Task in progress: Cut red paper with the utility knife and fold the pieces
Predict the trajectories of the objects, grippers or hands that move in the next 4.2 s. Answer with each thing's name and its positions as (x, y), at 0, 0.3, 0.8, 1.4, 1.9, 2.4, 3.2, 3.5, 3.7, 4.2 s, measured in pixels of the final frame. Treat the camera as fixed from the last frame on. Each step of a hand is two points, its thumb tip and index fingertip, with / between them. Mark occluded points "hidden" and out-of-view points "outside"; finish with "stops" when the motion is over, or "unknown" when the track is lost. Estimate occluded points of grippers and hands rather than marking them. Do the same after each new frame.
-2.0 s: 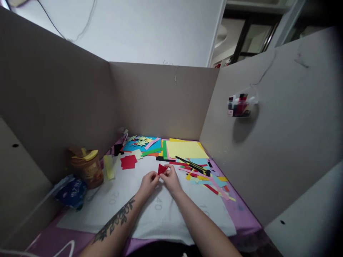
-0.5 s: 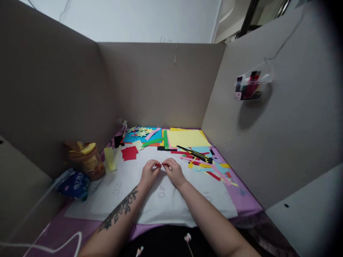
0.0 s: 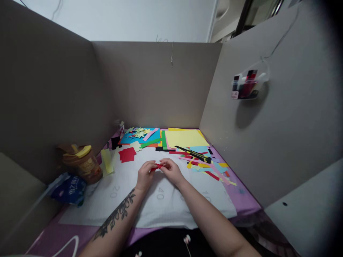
left hand: (154, 168)/(158, 168) (155, 166)/(157, 166) (157, 165)/(156, 162) (160, 168)/(155, 162) (158, 167)/(153, 162) (159, 169)/(156, 161) (156, 167)/(153, 161) (158, 169)/(156, 161) (159, 167)/(153, 157) (159, 168)/(157, 162)

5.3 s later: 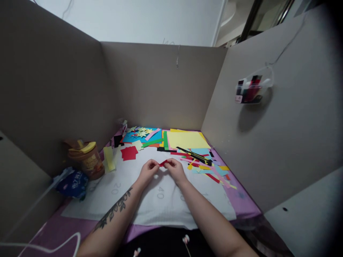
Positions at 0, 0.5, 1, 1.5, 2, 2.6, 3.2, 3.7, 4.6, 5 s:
right hand: (165, 164)/(165, 164) (164, 166)/(166, 159) (165, 164)/(168, 158) (163, 167)/(166, 157) (164, 167)/(167, 157) (164, 166)/(167, 157) (165, 165)/(167, 157) (163, 166)/(166, 158) stops

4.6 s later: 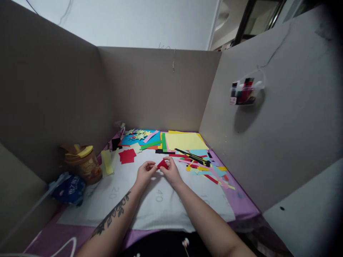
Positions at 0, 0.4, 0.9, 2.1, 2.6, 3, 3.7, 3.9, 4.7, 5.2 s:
folded red paper piece: (162, 164) (160, 165) (159, 166) (159, 170) (157, 170) (157, 168) (157, 166) (158, 167) (161, 171) (158, 166)
right hand: (161, 168)/(163, 160) (162, 168)/(163, 162) (161, 169)/(162, 167) (166, 171)/(163, 171) (161, 170)/(159, 173) (164, 168)/(163, 169) (163, 168)/(163, 165) (163, 169)/(162, 165) (163, 167)/(162, 167) (166, 161)/(164, 165)

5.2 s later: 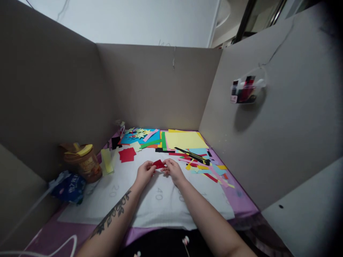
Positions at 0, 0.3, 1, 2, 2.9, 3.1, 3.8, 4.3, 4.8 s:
left hand: (156, 166)/(155, 166) (157, 168)/(156, 166) (159, 169)/(160, 169) (160, 170)/(160, 171) (158, 167)/(159, 169) (158, 168)/(159, 170) (158, 168)/(160, 169) (158, 168)/(159, 170) (159, 170)/(157, 166)
right hand: (166, 160)/(164, 163) (163, 164)/(164, 165) (162, 167)/(161, 168) (162, 168)/(162, 170) (161, 169)/(159, 169) (161, 168)/(159, 169) (162, 169)/(160, 170) stops

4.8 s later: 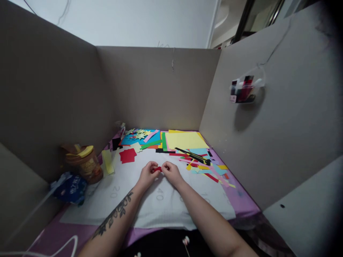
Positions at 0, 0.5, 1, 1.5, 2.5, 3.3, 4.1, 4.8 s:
folded red paper piece: (158, 169) (159, 170) (155, 167) (158, 169) (158, 171) (161, 169) (160, 171) (158, 155)
left hand: (159, 171)/(158, 166) (159, 169)/(159, 172) (152, 164)/(153, 168) (158, 168)/(158, 170) (159, 173)/(159, 173) (157, 169)/(155, 165) (145, 163)/(146, 159) (128, 159)/(130, 151)
right hand: (163, 168)/(162, 170) (162, 169)/(162, 172) (165, 166)/(165, 169) (162, 168)/(162, 171) (162, 169)/(162, 171) (163, 167)/(164, 170) (161, 167)/(162, 168) (162, 154)/(159, 153)

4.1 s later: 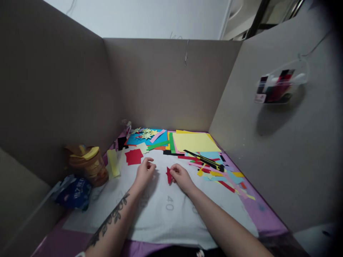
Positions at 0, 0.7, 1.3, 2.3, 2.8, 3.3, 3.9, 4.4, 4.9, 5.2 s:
folded red paper piece: (169, 176) (166, 157) stops
red paper square: (134, 156) (137, 156) (142, 158) (158, 166) (160, 160) (160, 160) (160, 161) stops
left hand: (153, 166)/(154, 161) (134, 159)/(136, 151) (141, 157)/(142, 153) (153, 169)/(158, 161) (156, 167)/(158, 160) (157, 165)/(157, 162) (157, 162)/(155, 164) (157, 162)/(154, 166) stops
right hand: (170, 171)/(171, 172) (170, 156)/(167, 155) (171, 163)/(167, 159) (167, 166)/(163, 164) (168, 164)/(166, 164) (167, 164)/(168, 166) stops

